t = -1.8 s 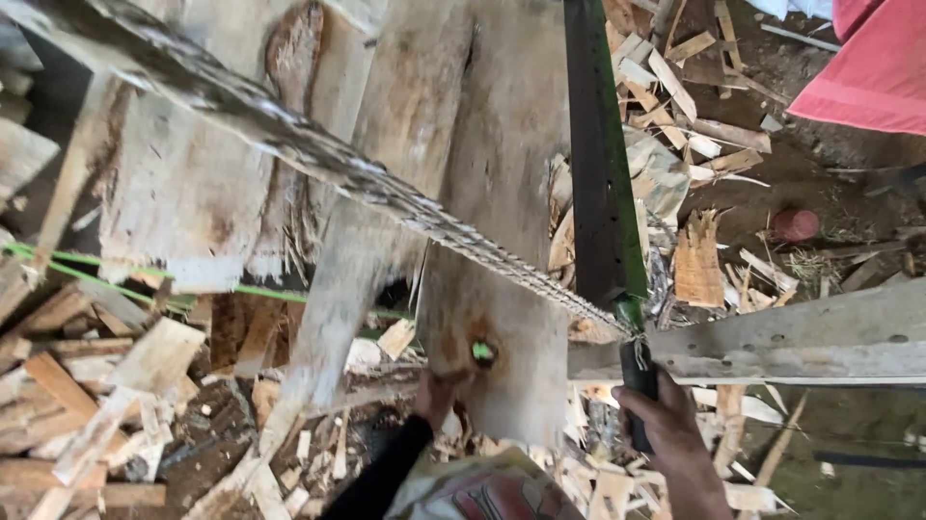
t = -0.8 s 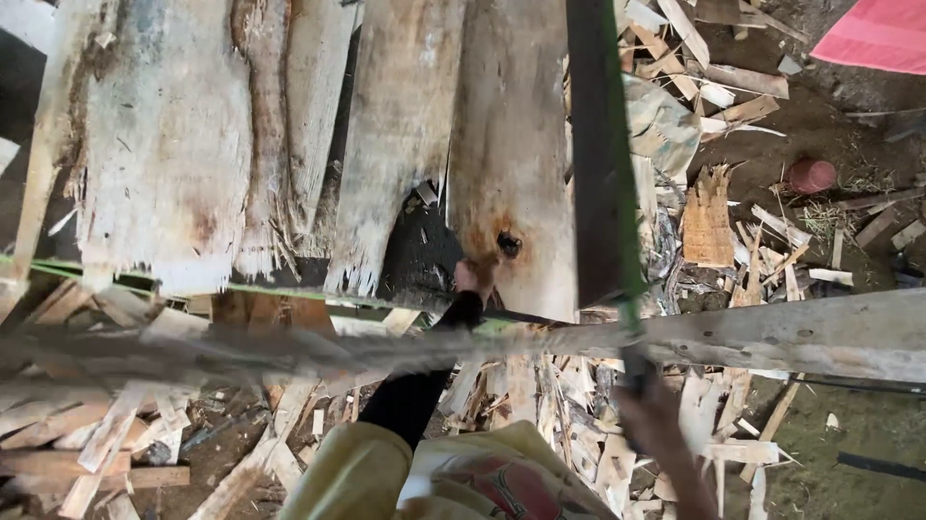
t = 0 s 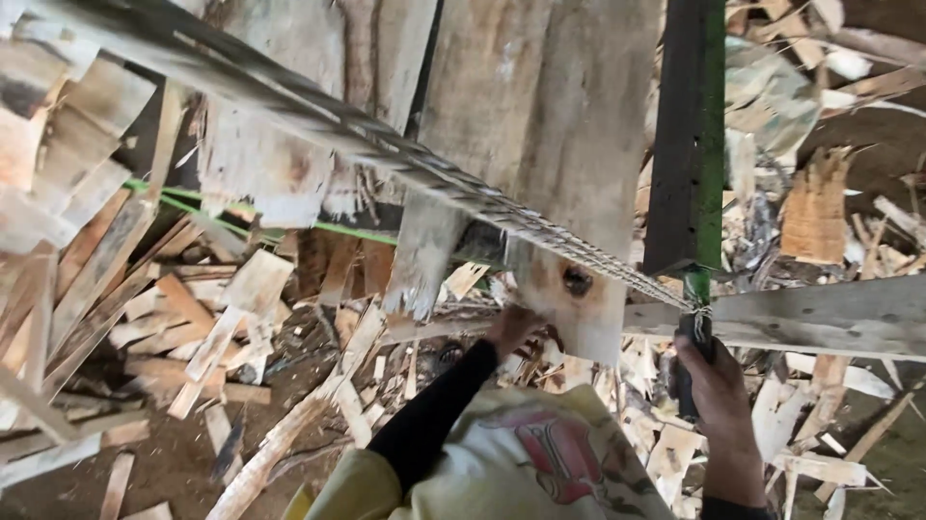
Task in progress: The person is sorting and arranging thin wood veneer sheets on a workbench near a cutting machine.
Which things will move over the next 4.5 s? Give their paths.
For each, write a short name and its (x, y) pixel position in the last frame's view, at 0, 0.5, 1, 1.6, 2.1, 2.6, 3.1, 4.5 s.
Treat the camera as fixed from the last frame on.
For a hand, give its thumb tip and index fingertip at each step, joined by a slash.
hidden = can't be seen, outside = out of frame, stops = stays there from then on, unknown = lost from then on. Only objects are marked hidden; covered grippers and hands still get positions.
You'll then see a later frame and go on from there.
green and black cutter blade lever: (690, 166) (715, 197) (715, 197) (715, 197) (715, 197) (715, 197) (715, 197) (691, 195)
veneer sheet with knot hole: (528, 116) (524, 130) (541, 129) (413, 91) (450, 116) (452, 116) (434, 111) (373, 118)
left hand: (532, 313)/(528, 314) (407, 232)/(399, 228) (426, 196)/(424, 199) (444, 235)/(452, 228) (406, 247)/(425, 243) (380, 196)/(386, 201) (405, 174)/(395, 159) (357, 204)/(368, 202)
right hand: (685, 344)/(680, 350) (611, 342)/(616, 329) (593, 340)/(602, 324) (564, 323)/(557, 317) (595, 373)/(601, 356) (642, 320)/(642, 313) (653, 354)/(645, 347) (650, 386)/(674, 370)

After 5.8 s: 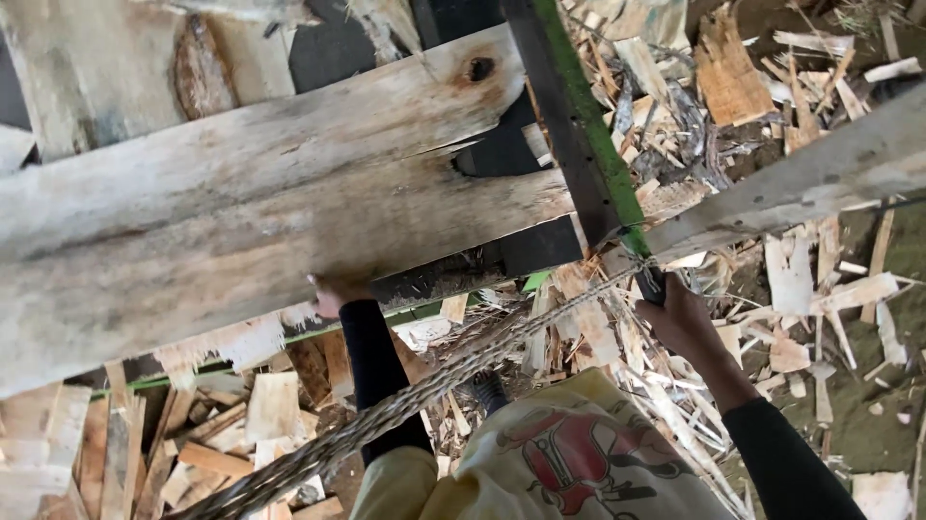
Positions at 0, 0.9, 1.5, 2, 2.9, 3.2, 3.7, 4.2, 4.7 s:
green and black cutter blade lever: (582, 137) (662, 99) (595, 124) (576, 145) (146, 112) stops
veneer sheet with knot hole: (253, 217) (275, 232) (275, 232) (250, 231) (241, 288) (240, 339) (310, 309) (346, 341) (95, 344)
left hand: (302, 275)/(312, 285) (843, 246)/(884, 227) (586, 322)/(603, 309) (409, 255)/(420, 261) (371, 363)/(378, 360) (352, 389)/(354, 377) (388, 365)/(381, 355) (380, 377)/(375, 367) (172, 437)/(173, 423)
right hand: (638, 305)/(660, 292) (824, 272)/(843, 248) (652, 283)/(656, 280) (629, 309)/(647, 306) (556, 270)/(563, 246) (538, 256)/(539, 224) (515, 218)/(528, 171) (503, 202)/(508, 173) (356, 154)/(357, 143)

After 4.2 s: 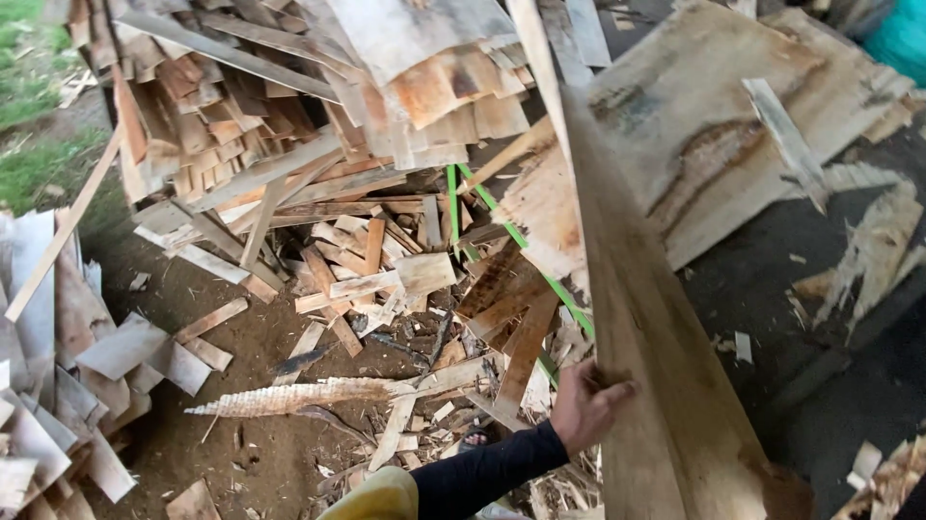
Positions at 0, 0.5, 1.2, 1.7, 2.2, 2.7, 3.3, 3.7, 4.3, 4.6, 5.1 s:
veneer sheet with knot hole: (651, 347) (594, 160) outside stops
ragged veneer sheet with blue-gray stain: (658, 123) (658, 123) (658, 123) (658, 123) (674, 132) (685, 125) (689, 121) (701, 108) (685, 146) (680, 153) (745, 191)
left hand: (624, 385)/(624, 375) (526, 227)/(533, 223) (466, 285)/(468, 284) (523, 259)/(521, 252) (519, 237)/(522, 240) (529, 238)/(525, 238) (527, 244)/(530, 239) (566, 213)/(572, 224) (564, 284)/(567, 292) (556, 298)/(566, 303) (614, 333)/(615, 330)
right hand: (763, 453)/(796, 452) (761, 291)/(772, 289) (544, 286)/(550, 280) (584, 338)/(597, 327) (597, 318)/(619, 314) (607, 264)/(634, 278) (596, 275)/(631, 282) (628, 242)/(673, 245) (613, 330)/(657, 353) (611, 321)/(660, 334) (681, 414)/(734, 428)

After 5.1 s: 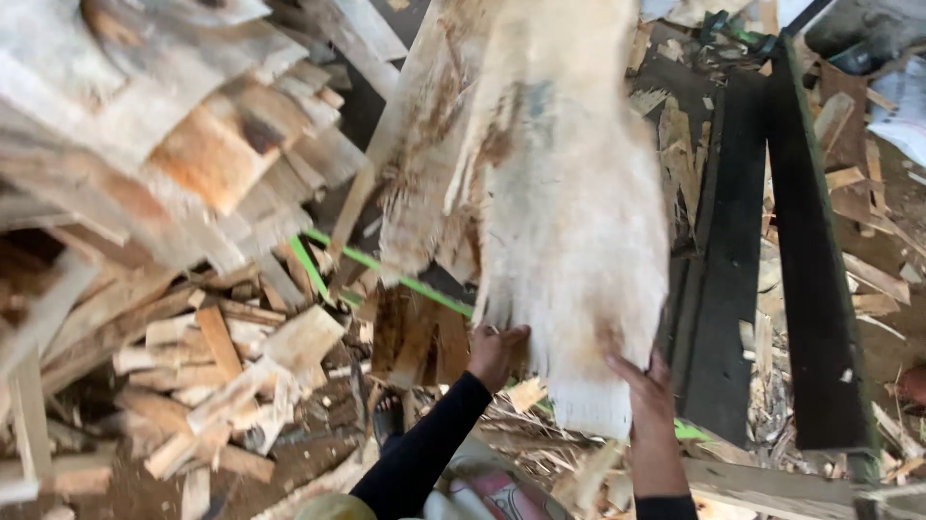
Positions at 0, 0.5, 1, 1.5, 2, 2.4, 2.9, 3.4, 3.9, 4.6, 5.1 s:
green and black cutter blade lever: (817, 274) (817, 274) (817, 274) (817, 274) (817, 274) (817, 274) (817, 274) (863, 293) (884, 286) (894, 306) outside
ragged veneer sheet with blue-gray stain: (564, 159) (682, 288) (797, 335) outside (839, 288) (898, 273) (791, 267) (792, 247) (743, 244) (746, 251) (750, 268)
left hand: (520, 326)/(518, 322) (574, 410)/(574, 402) (577, 384)/(567, 376) (638, 399)/(643, 406) (563, 372)/(570, 378) (546, 374)/(551, 380) (536, 376)/(540, 380) (563, 354)/(566, 357) (558, 355)/(559, 358) (555, 334)/(559, 320) (533, 368)/(543, 365)
right hand: (609, 362)/(643, 342) (647, 442)/(673, 422) (716, 479)/(738, 441) (743, 488)/(752, 428) (648, 462)/(645, 453) (720, 457)/(717, 460) (729, 478)/(706, 470) (852, 492)/(851, 483) (862, 486)/(866, 478) (789, 494)/(794, 488) (717, 470)/(690, 457)

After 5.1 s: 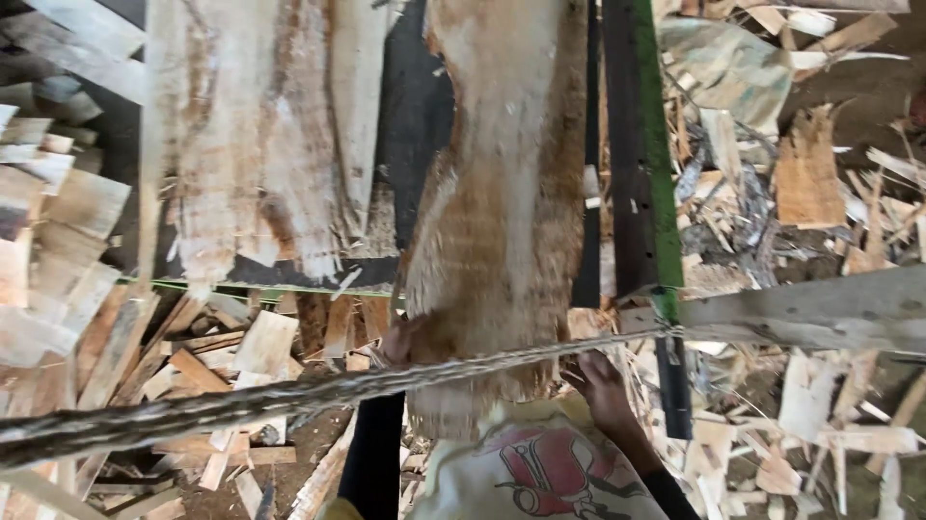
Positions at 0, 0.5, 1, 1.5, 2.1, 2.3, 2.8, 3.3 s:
ragged veneer sheet with blue-gray stain: (506, 166) (496, 158) (498, 168) (477, 149) (531, 128) (511, 129) (475, 140) (513, 134)
left hand: (417, 316)/(430, 307) (382, 321)/(408, 329) (388, 326)/(407, 326) (446, 327)/(460, 327) (547, 330)/(557, 321) (538, 329)/(549, 323) (490, 316)/(503, 310) (459, 301)/(473, 296)
right hand: (595, 349)/(579, 342) (547, 246)/(547, 244) (532, 234)/(536, 226) (497, 229)/(517, 205) (520, 188)/(540, 133) (465, 202)/(479, 148) (526, 300)/(557, 266) (589, 305)/(608, 284)

